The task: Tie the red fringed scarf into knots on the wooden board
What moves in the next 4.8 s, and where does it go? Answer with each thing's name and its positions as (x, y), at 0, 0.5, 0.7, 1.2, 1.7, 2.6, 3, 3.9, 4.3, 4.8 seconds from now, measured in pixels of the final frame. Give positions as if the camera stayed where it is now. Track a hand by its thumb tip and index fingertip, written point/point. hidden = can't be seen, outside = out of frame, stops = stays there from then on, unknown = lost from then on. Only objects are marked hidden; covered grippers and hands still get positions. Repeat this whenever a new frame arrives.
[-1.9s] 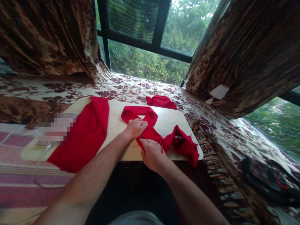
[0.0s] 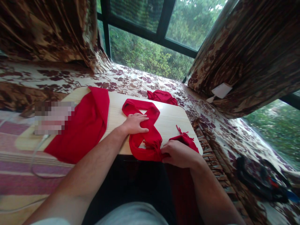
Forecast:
red fringed scarf: (152, 136) (153, 138) (150, 128) (151, 129) (151, 125) stops
left hand: (149, 131)/(149, 118) (147, 125)/(149, 119) (140, 119)/(144, 123) (144, 123)/(141, 127) (145, 122)/(139, 122) (145, 124)/(147, 119) stops
right hand: (163, 161)/(166, 161) (162, 131)/(159, 129) (166, 110)/(165, 112) (168, 105)/(169, 106) (165, 110)/(166, 112) (167, 112)/(173, 111) (177, 145)/(182, 147) (178, 115)/(179, 112) (164, 125)/(158, 120) (165, 125)/(163, 125)

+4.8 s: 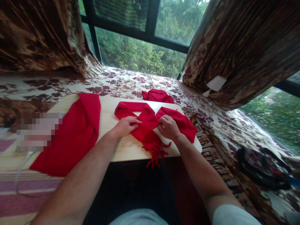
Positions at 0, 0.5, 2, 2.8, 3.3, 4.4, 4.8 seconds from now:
red fringed scarf: (148, 126) (148, 127) (145, 127) (149, 125) (149, 124) (141, 121) (141, 120)
left hand: (138, 126)/(141, 123) (137, 126)/(141, 124) (136, 124)/(139, 122) (138, 135)/(144, 131) (139, 131)/(142, 129) (135, 120)/(134, 122) (136, 119)/(135, 124)
right hand: (160, 125)/(158, 126) (162, 126)/(157, 123) (150, 122)/(153, 114) (158, 121)/(156, 123) (159, 122)/(156, 122) (151, 128)/(149, 127) (139, 119)/(138, 123)

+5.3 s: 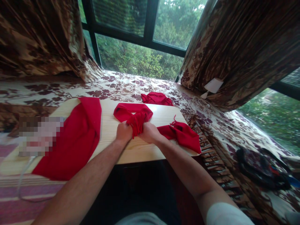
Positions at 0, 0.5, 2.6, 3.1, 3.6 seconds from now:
red fringed scarf: (138, 121) (136, 119) (142, 126) stops
left hand: (134, 121)/(134, 128) (134, 124)/(133, 123) (129, 128)/(131, 130) (136, 125)/(138, 126) (136, 126)/(137, 125)
right hand: (139, 131)/(139, 130) (141, 132)/(140, 131) (132, 144)/(130, 140) unknown

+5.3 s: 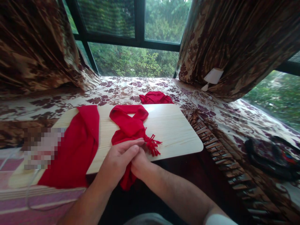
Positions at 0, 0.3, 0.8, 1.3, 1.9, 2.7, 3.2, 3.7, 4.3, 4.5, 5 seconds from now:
red fringed scarf: (131, 129) (131, 132) (130, 132) (125, 135) (123, 129) (121, 124) (124, 128) (132, 129) (135, 125) (134, 127) (133, 129)
left hand: (137, 144)/(139, 139) (127, 166)/(120, 147) (121, 158)/(122, 147) (98, 141)/(104, 137) (86, 140)/(93, 129) (92, 150)/(99, 133) (96, 157)/(99, 146) (127, 131)/(127, 128) (131, 120)/(131, 115) (131, 119)/(130, 116) (127, 119)/(124, 118)
right hand: (118, 146)/(116, 146) (108, 172)/(119, 170) (128, 118)/(133, 119) (132, 130)/(134, 126) (138, 123)/(134, 120) (138, 121)/(136, 117) (139, 121)/(134, 117) (141, 120)/(135, 115) (140, 123)/(134, 117) (139, 124)/(134, 118) (136, 125)/(133, 122)

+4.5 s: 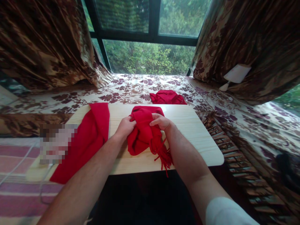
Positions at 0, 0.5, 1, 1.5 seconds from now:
left hand: (142, 120)/(141, 117) (138, 120)/(135, 119) (148, 131)/(145, 120) (151, 123)/(149, 122)
right hand: (151, 126)/(145, 120) (147, 128)/(144, 124) (146, 123)/(142, 117) (147, 119)/(142, 116)

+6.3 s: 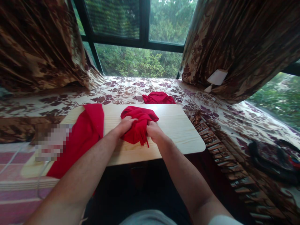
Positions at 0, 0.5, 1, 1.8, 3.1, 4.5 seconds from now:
red fringed scarf: (139, 124) (140, 123) (142, 124) (144, 127) (143, 136) (145, 133)
left hand: (140, 120)/(134, 122) (136, 119)/(134, 121) (139, 119)/(138, 120) (138, 119)/(138, 121) (136, 118)/(136, 120) (139, 127)/(135, 118)
right hand: (137, 125)/(137, 123) (145, 117)/(146, 121) (144, 125)/(143, 123) (151, 126)/(152, 133) (151, 124)/(156, 123) (154, 114)/(151, 109)

